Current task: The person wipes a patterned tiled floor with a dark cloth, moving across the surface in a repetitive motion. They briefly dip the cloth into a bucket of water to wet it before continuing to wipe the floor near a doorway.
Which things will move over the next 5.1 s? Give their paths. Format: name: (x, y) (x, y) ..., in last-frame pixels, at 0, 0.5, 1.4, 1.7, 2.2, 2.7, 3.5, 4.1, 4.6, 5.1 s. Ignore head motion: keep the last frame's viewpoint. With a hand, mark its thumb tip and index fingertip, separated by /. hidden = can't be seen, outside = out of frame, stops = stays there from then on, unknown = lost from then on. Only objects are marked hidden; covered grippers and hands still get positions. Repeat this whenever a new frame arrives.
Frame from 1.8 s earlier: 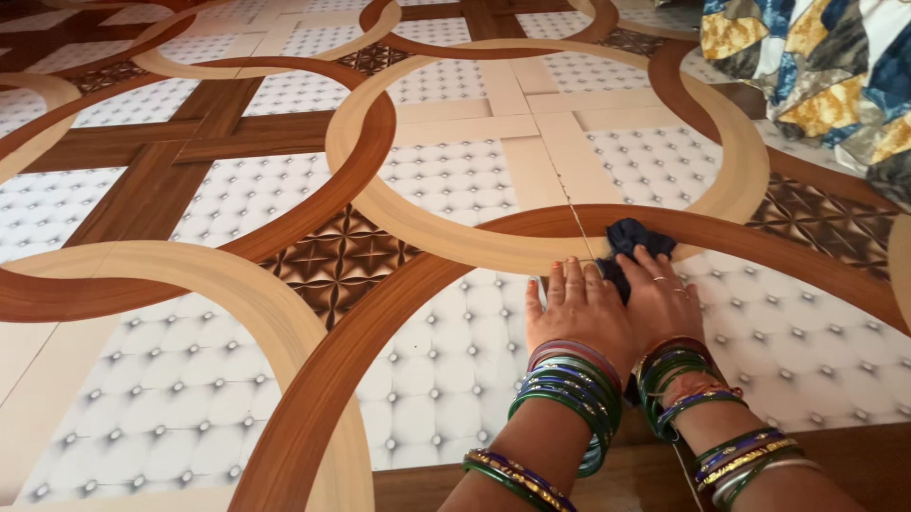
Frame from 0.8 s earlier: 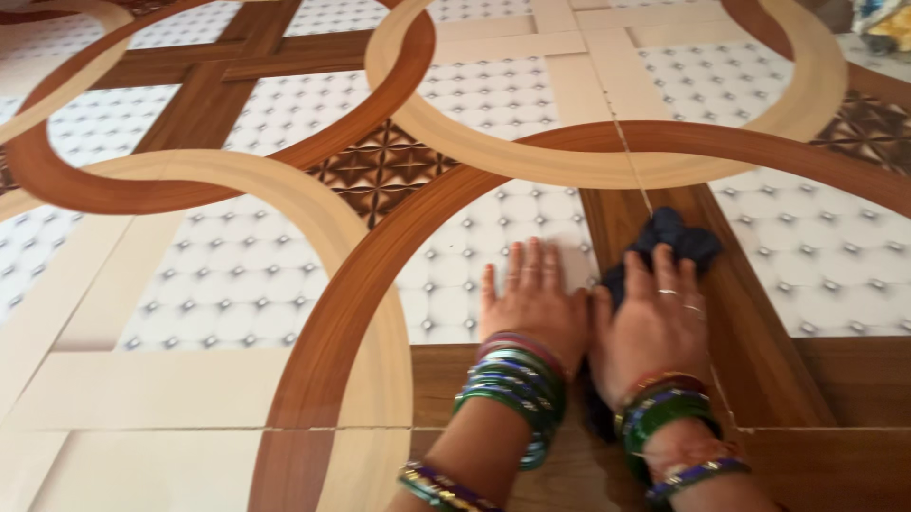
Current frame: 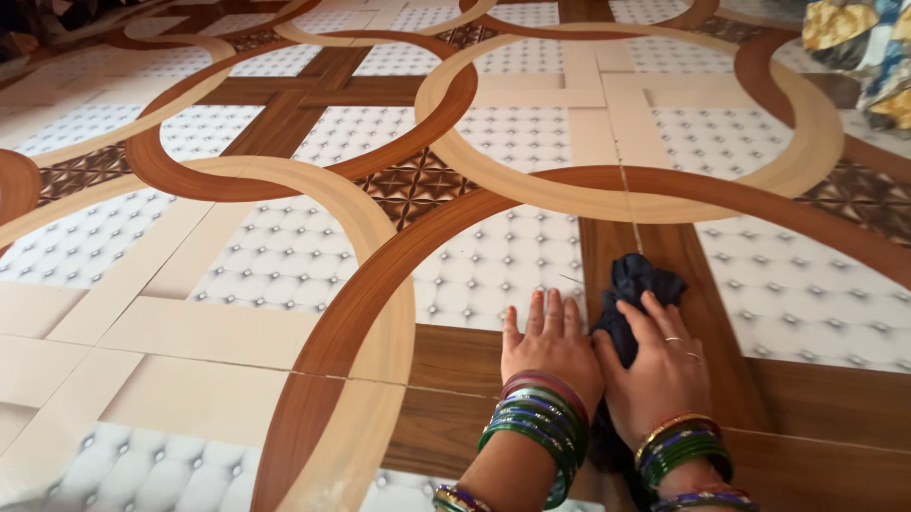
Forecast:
dark navy cloth: (633, 294) (597, 285) (509, 307) (402, 317) (387, 303) (596, 327) (425, 287) (536, 248) (492, 269) (405, 267)
left hand: (591, 335)/(567, 292) (555, 347)/(532, 304) (440, 372)/(423, 325) (346, 386)/(325, 343) (366, 371)/(351, 327) (461, 384)/(432, 335) (399, 348)/(377, 310) (518, 290)/(498, 257) (465, 318)/(455, 275) (396, 323)/(386, 284)
right hand: (598, 333)/(622, 301) (571, 326)/(594, 298) (460, 354)/(501, 313) (358, 374)/(392, 331) (377, 356)/(390, 319) (573, 371)/(595, 340) (402, 342)/(414, 298) (520, 290)/(537, 259) (472, 318)/(489, 284) (397, 314)/(406, 280)

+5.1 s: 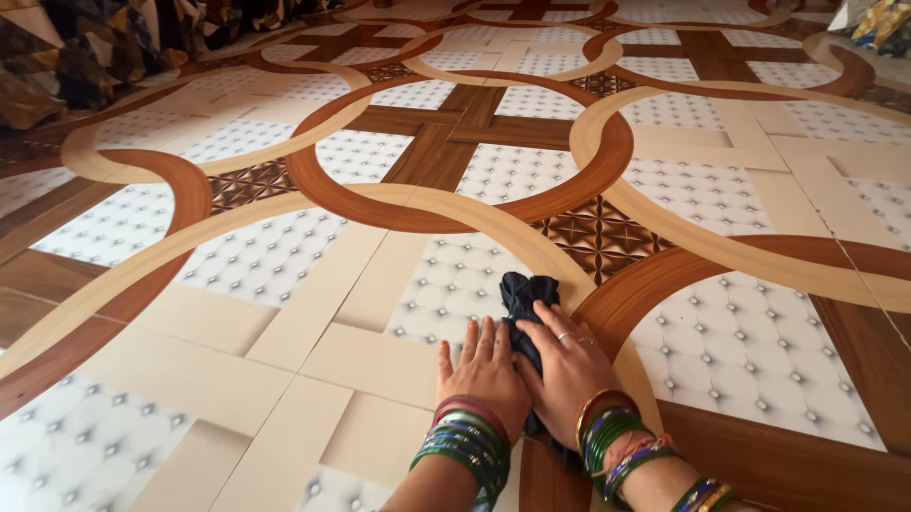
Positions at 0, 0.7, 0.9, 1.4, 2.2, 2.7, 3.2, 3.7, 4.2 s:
dark navy cloth: (528, 306) (733, 299) (773, 314) (781, 316) outside outside (796, 371) outside (894, 397)
left hand: (512, 363)/(496, 321) (711, 335)/(681, 293) (747, 347)/(712, 303) (752, 350)/(725, 302) (888, 473)/(834, 402) (862, 489)/(789, 409) (778, 423)/(733, 358) outside/(861, 364) (813, 455)/(752, 384)
right hand: (520, 354)/(526, 319) (718, 339)/(735, 309) (753, 350)/(774, 319) (758, 349)/(775, 320) outside (869, 483)/outside (807, 442)/(792, 385) outside (824, 445)/(881, 410)

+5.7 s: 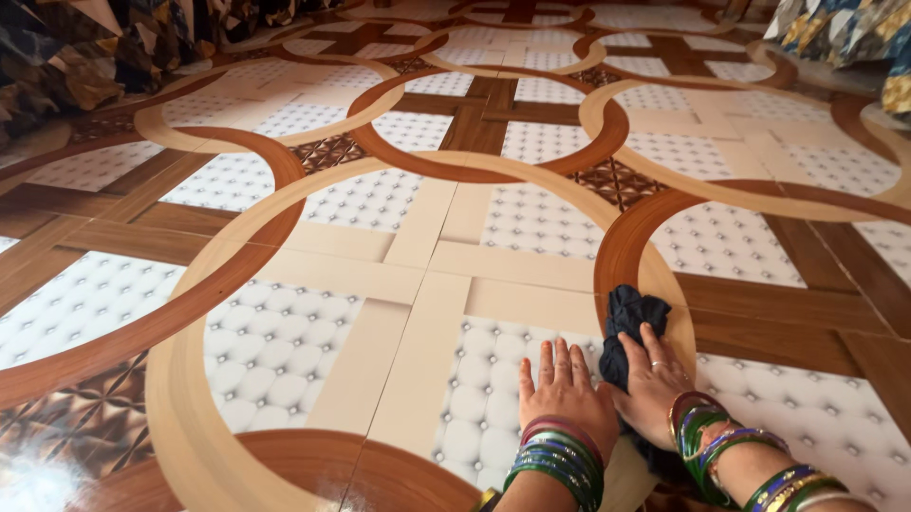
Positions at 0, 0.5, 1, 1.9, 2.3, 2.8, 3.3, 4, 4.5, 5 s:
dark navy cloth: (626, 324) (587, 319) (644, 358) (824, 414) (869, 401) outside outside outside outside (843, 449)
left hand: (604, 385)/(570, 343) (574, 389)/(548, 347) (631, 415)/(582, 372) (791, 475)/(736, 420) (860, 461)/(810, 410) outside outside outside outside (756, 506)/(703, 431)
right hand: (604, 390)/(627, 333) (576, 396)/(583, 339) (635, 418)/(648, 364) (790, 466)/(816, 440) (855, 454)/(858, 400) outside outside outside outside (770, 484)/(818, 445)

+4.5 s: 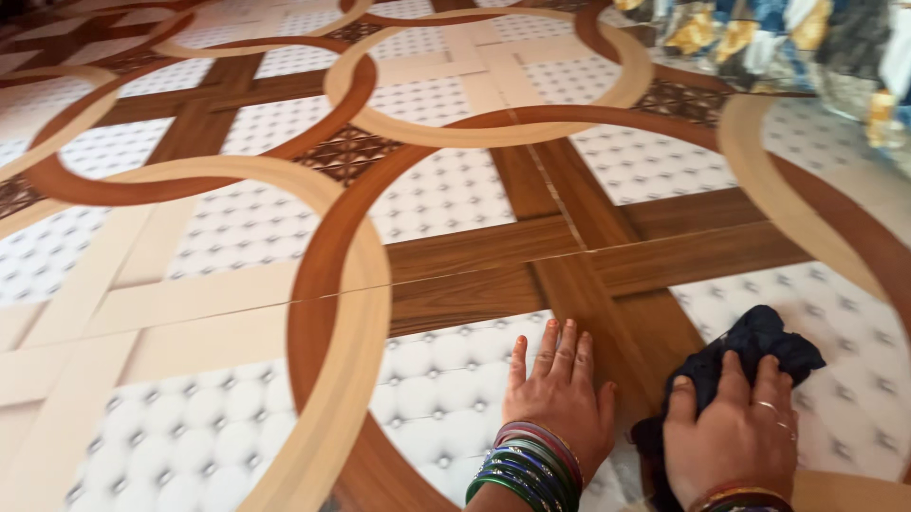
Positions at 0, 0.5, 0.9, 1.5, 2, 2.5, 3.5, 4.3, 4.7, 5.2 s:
dark navy cloth: (743, 353) (491, 295) (411, 261) (485, 288) (373, 350) (564, 341) (374, 353) (522, 385) (656, 368) (814, 374)
left hand: (609, 387)/(579, 331) (428, 362)/(400, 315) (392, 325)/(370, 292) (440, 365)/(403, 321) (361, 407)/(334, 361) (537, 389)/(513, 335) (343, 424)/(323, 375) (510, 453)/(487, 385) (639, 431)/(606, 369) (806, 437)/(754, 374)
right hand: (681, 379)/(736, 353) (440, 341)/(482, 299) (397, 304)/(411, 270) (461, 330)/(486, 295) (370, 419)/(379, 364) (544, 397)/(572, 351) (350, 431)/(369, 374) (518, 459)/(526, 395) (652, 438)/(668, 382) (801, 431)/(822, 382)

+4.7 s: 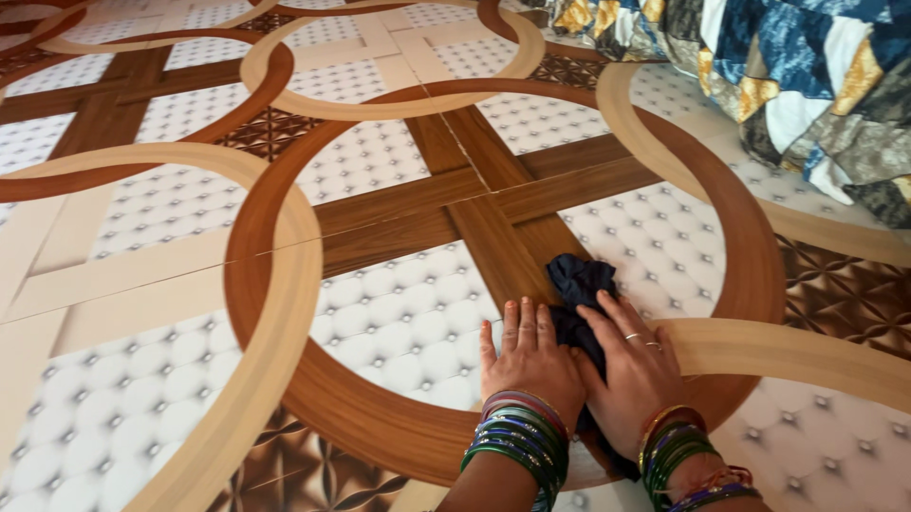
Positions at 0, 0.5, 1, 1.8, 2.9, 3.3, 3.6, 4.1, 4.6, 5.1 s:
dark navy cloth: (576, 294) (698, 284) (852, 316) (718, 319) (388, 330) (421, 361) (525, 344) (616, 312) (703, 300) (827, 326)
left hand: (566, 347)/(537, 303) (693, 330)/(654, 291) (747, 358)/(695, 306) (633, 364)/(582, 309) (341, 418)/(309, 370) (429, 446)/(402, 395) (528, 418)/(501, 366) (599, 383)/(568, 340) (687, 369)/(653, 323) (748, 395)/(697, 335)
right hand: (578, 352)/(587, 305) (692, 330)/(705, 290) (826, 338)/(863, 317) (662, 346)/(713, 318) (351, 394)/(378, 342) (434, 434)/(434, 374) (531, 408)/(537, 350) (612, 366)/(626, 318) (696, 342)/(713, 306) (813, 349)/(838, 330)

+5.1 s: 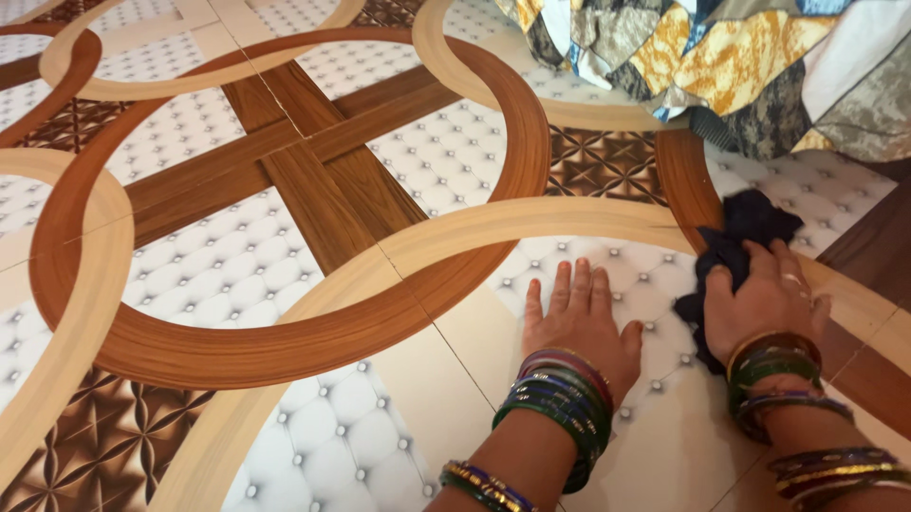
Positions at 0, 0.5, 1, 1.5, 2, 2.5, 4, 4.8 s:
dark navy cloth: (740, 239) (788, 298) (597, 273) (551, 275) (424, 275) (326, 290) (316, 189) (302, 188)
left hand: (634, 324)/(592, 267) (691, 337)/(650, 277) (528, 336)/(493, 288) (496, 352)/(458, 302) (368, 354)/(329, 312) (253, 387)/(219, 347) (290, 247)/(251, 234) (296, 233)/(259, 226)
right hand: (722, 266)/(755, 241) (712, 325)/(777, 302) (545, 322)/(590, 282) (519, 322)/(558, 283) (386, 333)/(422, 284) (303, 344)/(332, 295) (307, 237)/(320, 198) (310, 230)/(313, 198)

